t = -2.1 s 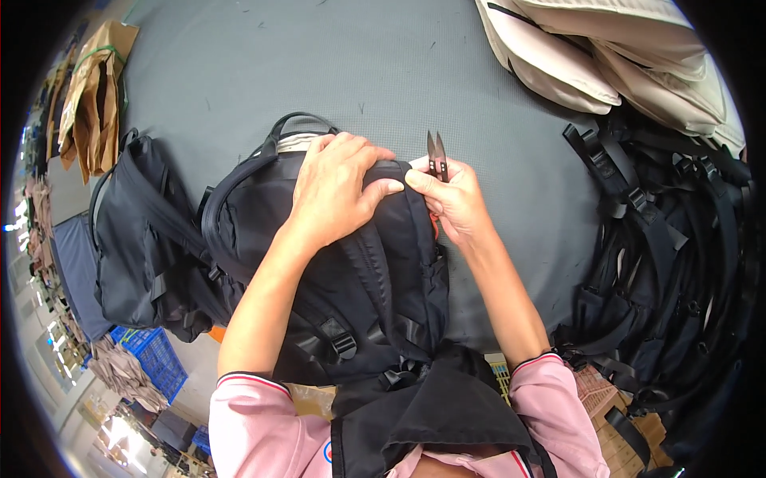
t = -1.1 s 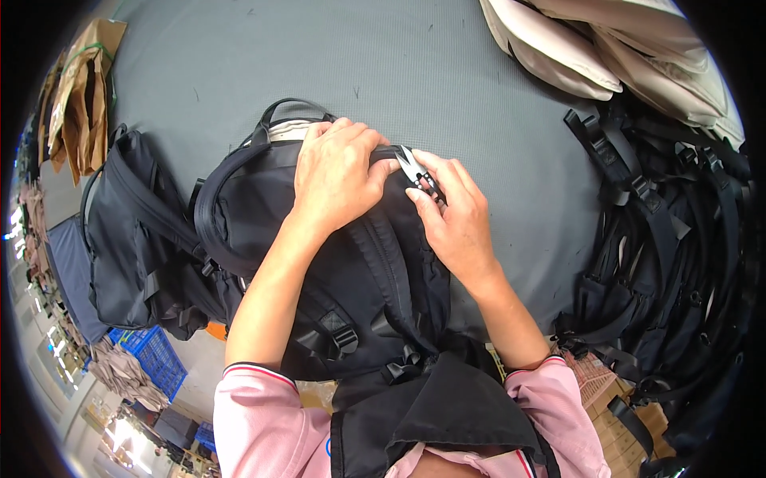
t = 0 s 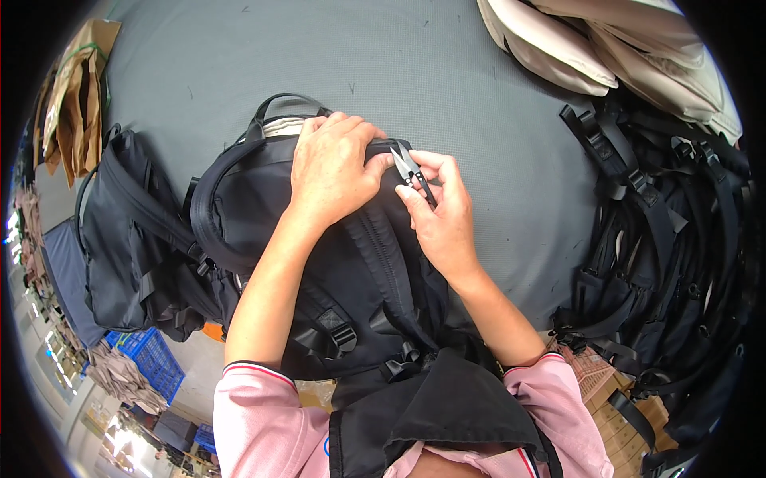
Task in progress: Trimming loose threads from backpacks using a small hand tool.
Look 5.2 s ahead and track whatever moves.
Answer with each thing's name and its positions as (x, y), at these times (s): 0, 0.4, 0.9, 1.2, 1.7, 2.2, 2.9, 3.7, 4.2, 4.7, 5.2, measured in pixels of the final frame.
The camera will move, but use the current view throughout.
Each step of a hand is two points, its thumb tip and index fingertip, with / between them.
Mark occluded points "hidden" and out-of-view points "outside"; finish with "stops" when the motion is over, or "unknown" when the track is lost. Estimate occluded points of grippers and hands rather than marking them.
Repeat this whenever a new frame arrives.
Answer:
thread snips with orange cord: (413, 174) (406, 158) (397, 160) (405, 154) (446, 167) (413, 157) (427, 155) (428, 265) (465, 300) (428, 283) (450, 240)
black backpack: (321, 249) (321, 248) (322, 248) (322, 247) (325, 251) (324, 249) (316, 255) (300, 299) (319, 303) (319, 289) (337, 246)
left hand: (385, 158)/(376, 140) (386, 158)/(374, 139) (382, 156)/(372, 136) (388, 157)/(375, 137) (396, 140)/(385, 132) (386, 126)/(372, 129) (367, 117)/(363, 122) (173, 277)/(158, 225) (273, 330)/(264, 290) (259, 290)/(234, 259) (253, 238)/(204, 197)
right hand: (399, 190)/(410, 161) (398, 173)/(410, 145) (406, 148)/(402, 140) (418, 147)/(406, 139) (441, 168)/(446, 156) (411, 167)/(420, 148) (422, 160)/(429, 148) (406, 277)/(409, 267) (436, 316)/(443, 300) (402, 291)/(412, 287) (435, 244)/(445, 228)

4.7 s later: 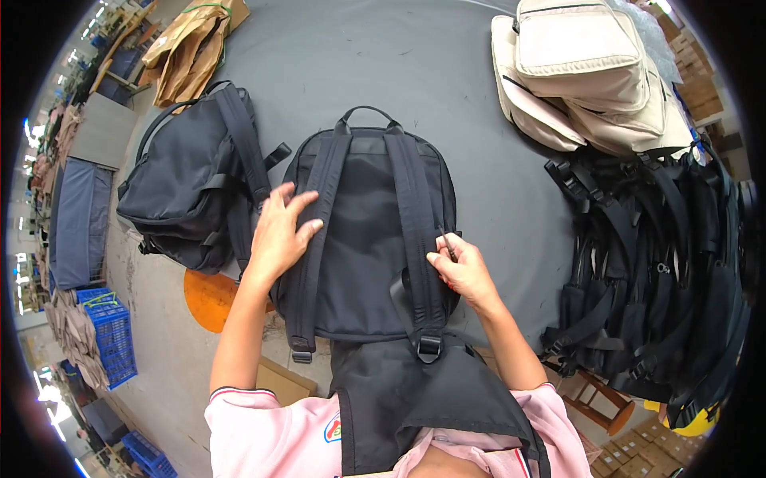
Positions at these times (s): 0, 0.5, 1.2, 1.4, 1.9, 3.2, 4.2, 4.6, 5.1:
thread snips with orange cord: (449, 250) (466, 234) (517, 263) (548, 268) (567, 242) (710, 384) (670, 404) (668, 401) (615, 446)
black backpack: (366, 233) (383, 227) (435, 178) (436, 170) (502, 241) hidden hidden (728, 283) (739, 305)
left hand: (314, 224)/(311, 189) (307, 207)/(280, 163) (326, 166)/(318, 132) (332, 168)/(323, 136) (319, 181)/(319, 130) (730, 261)/(736, 181) unknown
right hand: (428, 253)/(436, 253) (456, 229)/(462, 226) (507, 251)/(509, 230) (543, 253)/(541, 234) (538, 250)/(608, 177) unknown

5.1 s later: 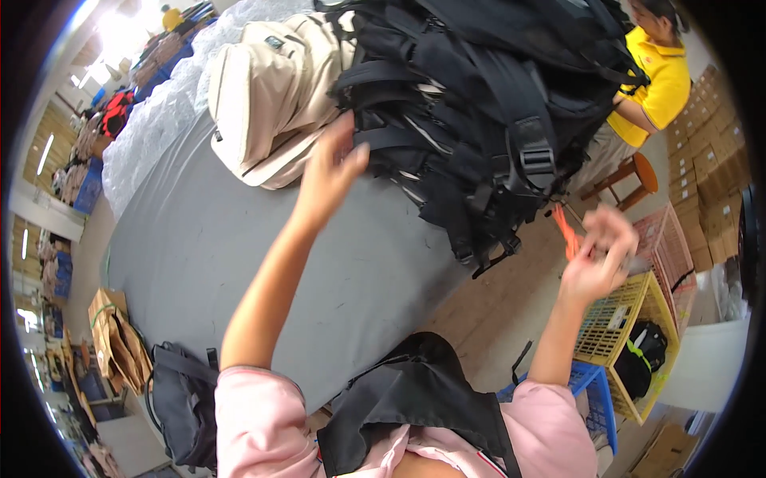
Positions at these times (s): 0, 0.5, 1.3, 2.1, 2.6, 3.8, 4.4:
thread snips with orange cord: (595, 249) (395, 288) hidden hidden hidden hidden (235, 360)
stack of black backpacks: (479, 125) (479, 125) (479, 125) (475, 112) (499, 81) stops
left hand: (366, 152)/(350, 122) (304, 392)/(297, 382) (338, 342)/(337, 325) (404, 128)/(371, 83) (285, 216)/(262, 194) (304, 362)/(295, 342) (182, 466)/(179, 467)
right hand: (630, 236)/(605, 216) (380, 272)/(378, 278) (391, 240)/(384, 237) (408, 176)/(407, 170) (451, 144)/(445, 138) (321, 294)/(318, 297) (233, 372)/(235, 373)

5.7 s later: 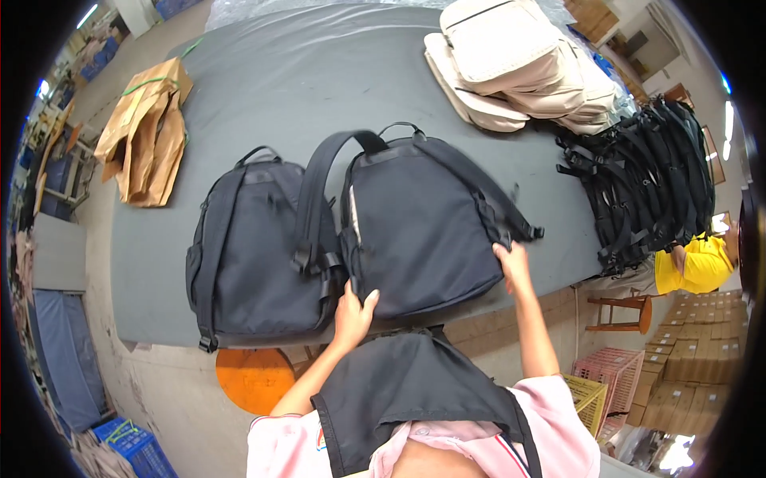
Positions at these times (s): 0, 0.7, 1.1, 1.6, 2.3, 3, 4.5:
thread snips with orange cord: (509, 245) (508, 237) (568, 363) (627, 354) (535, 260) (470, 253) (440, 150)
black backpack: (419, 229) (433, 204) (550, 296) (618, 208) (440, 241) (418, 232) (424, 206)
left hand: (376, 293)/(356, 277) (378, 233)/(362, 212) (513, 275)/(508, 247) (555, 209)/(549, 158) (338, 232)/(329, 195) (394, 281)/(399, 263) (417, 140)/(420, 135)
right hand: (494, 246)/(499, 245) (503, 235)/(507, 246) (565, 354)/(566, 353) (628, 328)/(629, 326) (523, 256)/(520, 259) (460, 254)/(466, 254) (434, 152)/(438, 149)

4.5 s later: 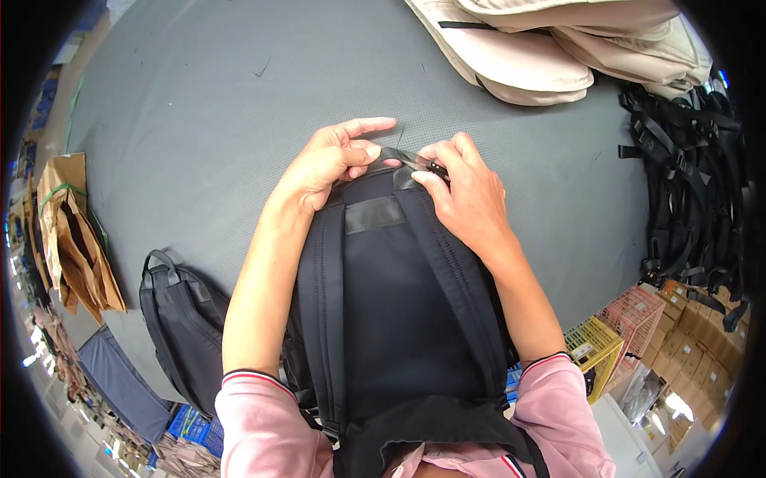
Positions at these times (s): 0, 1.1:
thread snips with orange cord: (431, 166) (421, 153)
black backpack: (401, 305) (387, 298)
left hand: (381, 155)/(391, 126) (372, 131)/(383, 134)
right hand: (419, 174)/(429, 162) (400, 167)/(393, 162)

